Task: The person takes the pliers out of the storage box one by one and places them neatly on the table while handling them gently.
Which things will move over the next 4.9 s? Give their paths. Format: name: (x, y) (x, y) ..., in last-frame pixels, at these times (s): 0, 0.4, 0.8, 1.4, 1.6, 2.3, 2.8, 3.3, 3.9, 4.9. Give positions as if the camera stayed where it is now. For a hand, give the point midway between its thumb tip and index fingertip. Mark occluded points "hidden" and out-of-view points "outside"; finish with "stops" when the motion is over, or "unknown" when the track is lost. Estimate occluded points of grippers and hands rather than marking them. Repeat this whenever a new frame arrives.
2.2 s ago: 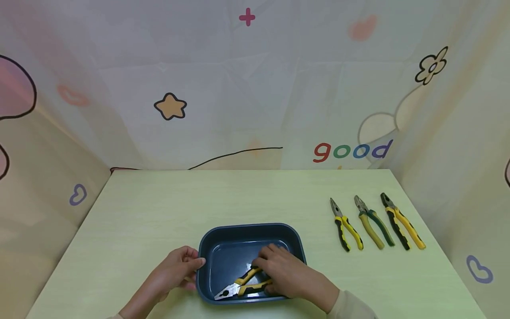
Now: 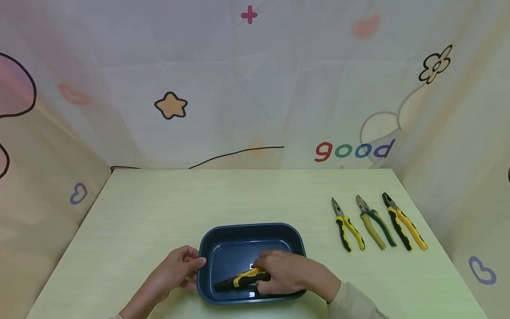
yellow and black combination pliers: (242, 280) (241, 280) (241, 281) (239, 281) (239, 281) (239, 282) (241, 278) (251, 270) (265, 249) (299, 220)
right hand: (258, 270) (254, 272) (254, 275) (254, 276) (254, 276) (253, 277) (256, 273) (266, 265) (279, 246) (309, 222)

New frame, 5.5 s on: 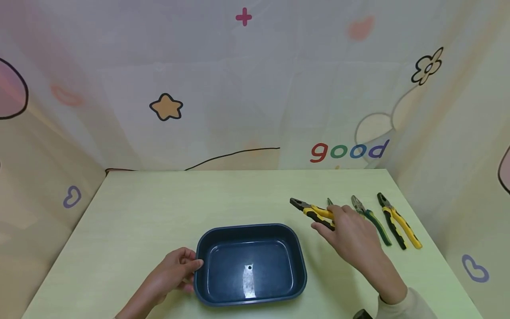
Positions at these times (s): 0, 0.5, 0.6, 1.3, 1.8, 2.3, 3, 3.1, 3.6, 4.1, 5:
yellow and black combination pliers: (312, 212) (321, 209) (323, 210) (323, 214) (322, 215) (320, 212) (319, 210) (319, 210) (318, 210) (316, 212) (313, 216)
right hand: (319, 215) (327, 213) (329, 213) (328, 218) (326, 220) (323, 218) (322, 215) (322, 214) (322, 216) (321, 219) (316, 225)

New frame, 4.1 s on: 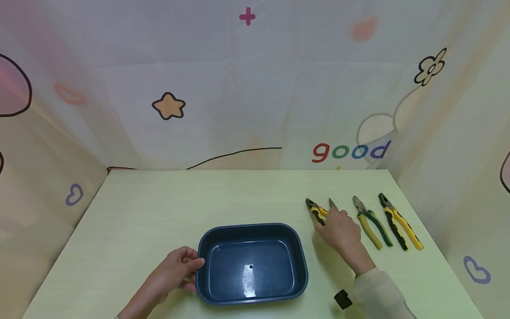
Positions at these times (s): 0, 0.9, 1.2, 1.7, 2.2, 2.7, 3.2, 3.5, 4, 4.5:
right hand: (322, 219) (317, 225) (315, 226) stops

